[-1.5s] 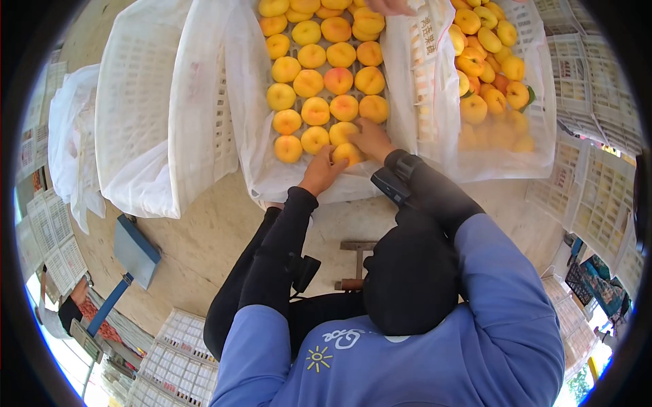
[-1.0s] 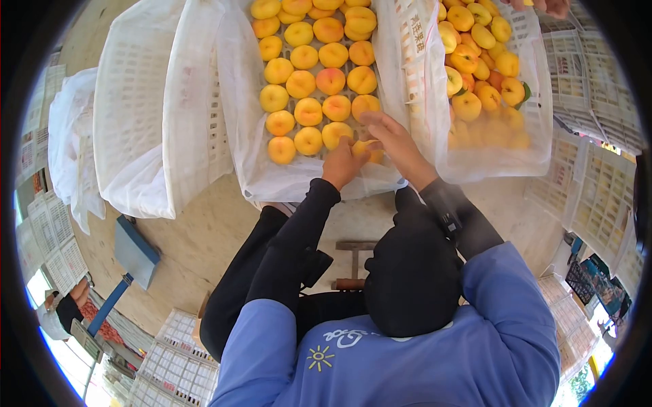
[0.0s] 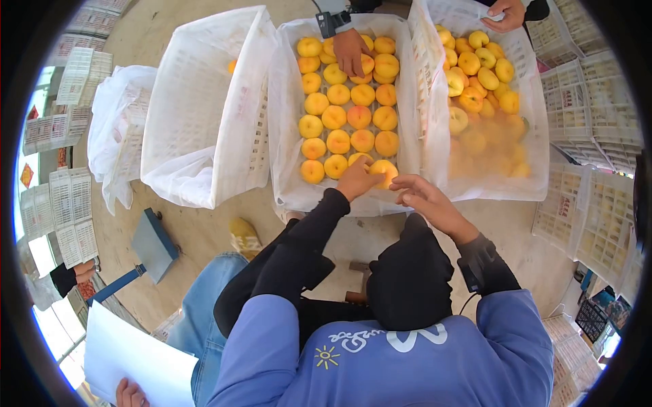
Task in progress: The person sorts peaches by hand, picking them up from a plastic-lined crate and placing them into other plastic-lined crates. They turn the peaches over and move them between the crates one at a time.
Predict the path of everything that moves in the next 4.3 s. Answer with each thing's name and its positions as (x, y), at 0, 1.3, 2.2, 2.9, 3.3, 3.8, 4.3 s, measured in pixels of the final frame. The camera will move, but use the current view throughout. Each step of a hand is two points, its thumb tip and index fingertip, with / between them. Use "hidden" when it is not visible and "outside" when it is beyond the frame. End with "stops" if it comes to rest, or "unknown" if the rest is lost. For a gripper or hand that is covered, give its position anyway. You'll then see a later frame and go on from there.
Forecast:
yellow peach: (383, 173) (380, 180) (416, 162) hidden hidden hidden hidden
left hand: (381, 176)/(368, 164) (377, 184)/(369, 169) (318, 182)/(313, 148) (222, 173)/(216, 172) (239, 137)/(237, 135) (220, 99)/(220, 93) (414, 207)/(427, 195)
right hand: (406, 197)/(395, 183) (471, 169)/(472, 166) (421, 160)/(413, 140) (473, 160)/(477, 145) (477, 155)/(477, 146) (481, 156)/(481, 155) (486, 161)/(485, 159)

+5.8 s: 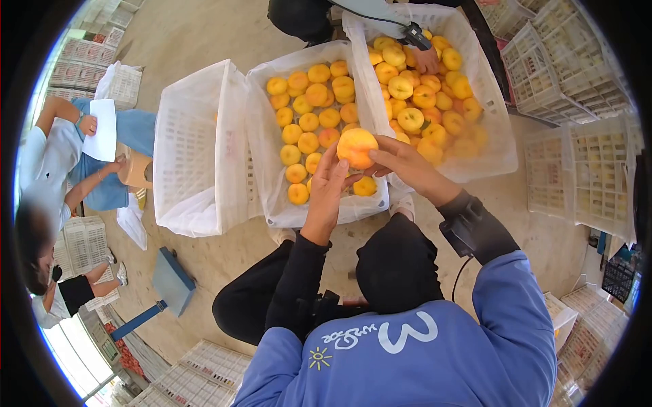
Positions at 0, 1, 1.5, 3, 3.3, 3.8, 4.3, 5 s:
yellow peach with red blush: (358, 149) (295, 100) stops
orange-red peach: hidden hidden hidden (235, 143) (216, 137) (171, 124) (346, 118) (349, 112)
left hand: (344, 159)/(342, 142) (291, 98)/(288, 102) (292, 96)/(290, 98) (235, 145)/(229, 147) (239, 141)/(238, 145) (172, 127)/(168, 130) (343, 118)/(334, 118) (298, 101)/(301, 100)
right hand: (371, 152)/(362, 144) (452, 159)/(450, 153) (452, 158)/(450, 155) (462, 145)/(462, 161) (457, 144)/(458, 159) (456, 146)/(457, 155) (457, 146)/(460, 152) (459, 149)/(458, 157)

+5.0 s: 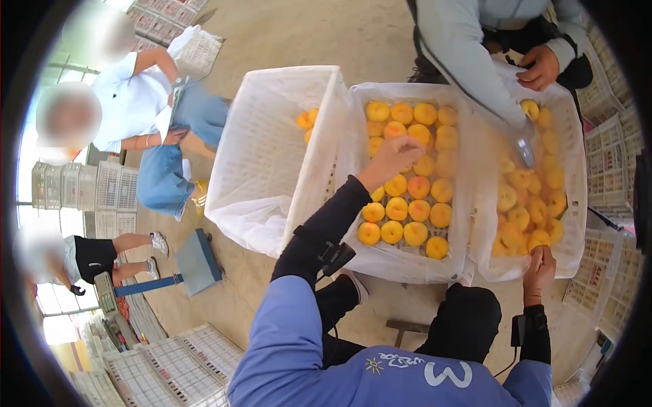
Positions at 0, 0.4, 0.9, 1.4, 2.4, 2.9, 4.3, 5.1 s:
yellow peach: (313, 137) (313, 137) (318, 139) (270, 115) (424, 161) stops
yellow-orange peach: (317, 116) (317, 116) (317, 116) hidden hidden hidden (286, 114) (397, 157)
left hand: (416, 152)/(418, 150) (287, 131)/(287, 128) (318, 139)/(310, 137) (272, 119)/(262, 117) (424, 159)/(417, 159) (314, 106)/(323, 103) (277, 120)/(284, 110) (395, 157)/(392, 156)

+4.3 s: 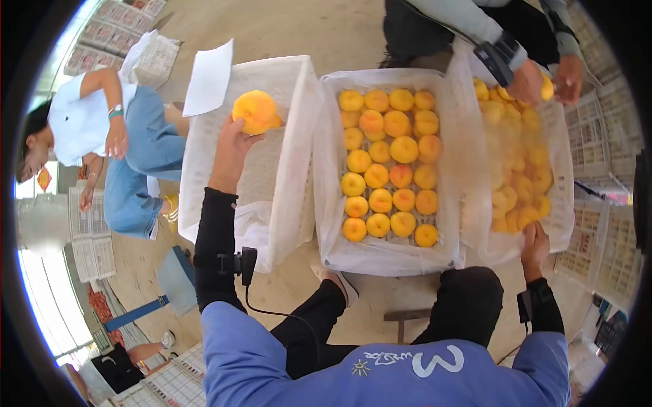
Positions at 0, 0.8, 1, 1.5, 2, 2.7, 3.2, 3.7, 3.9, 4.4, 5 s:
yellow-orange peach: (255, 112) (376, 147) (376, 146) (348, 153) (370, 148) (375, 146) stops
yellow-orange peach: (284, 194) (284, 194) (284, 194) (284, 194) (284, 194) (284, 194) (284, 194) (287, 196) (276, 186) (235, 151) (273, 169)
left hand: (245, 120)/(251, 108) (374, 147)/(370, 146) (373, 148)/(365, 147) (253, 109)/(261, 103) (360, 149)/(355, 142) (351, 160)/(341, 149) (212, 116)/(216, 112) (291, 196)/(288, 191) (300, 196)/(298, 192) (230, 153)/(225, 154) (274, 166)/(271, 160)
right hand: (531, 224)/(528, 232) (532, 224)/(528, 231) (532, 224)/(528, 231) (532, 223)/(528, 232) (391, 163)/(385, 153) (391, 158)/(377, 143) (391, 164)/(374, 145) stops

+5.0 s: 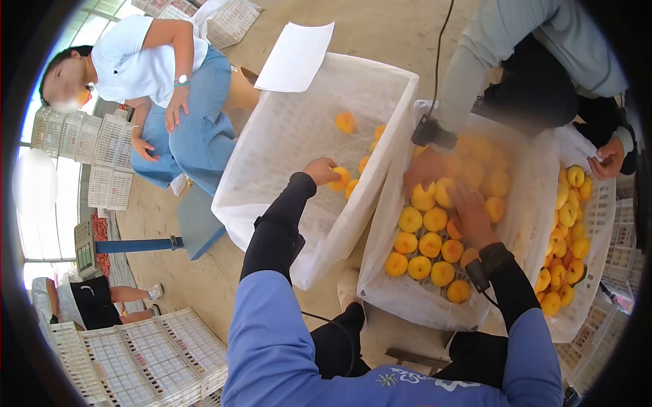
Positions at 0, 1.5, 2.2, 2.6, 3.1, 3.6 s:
yellow peach with red blush: (366, 165) (361, 147) (411, 206) stops
left hand: (338, 175)/(336, 166) (367, 162)/(352, 143) (414, 205)/(408, 208) (413, 216)/(410, 215) (332, 92)/(340, 83) (347, 170)/(340, 167)
right hand: (459, 216)/(452, 189) (460, 212)/(454, 191) (459, 210)/(454, 192) (422, 220)/(422, 203) (422, 188)/(419, 178) (430, 192)/(431, 186)

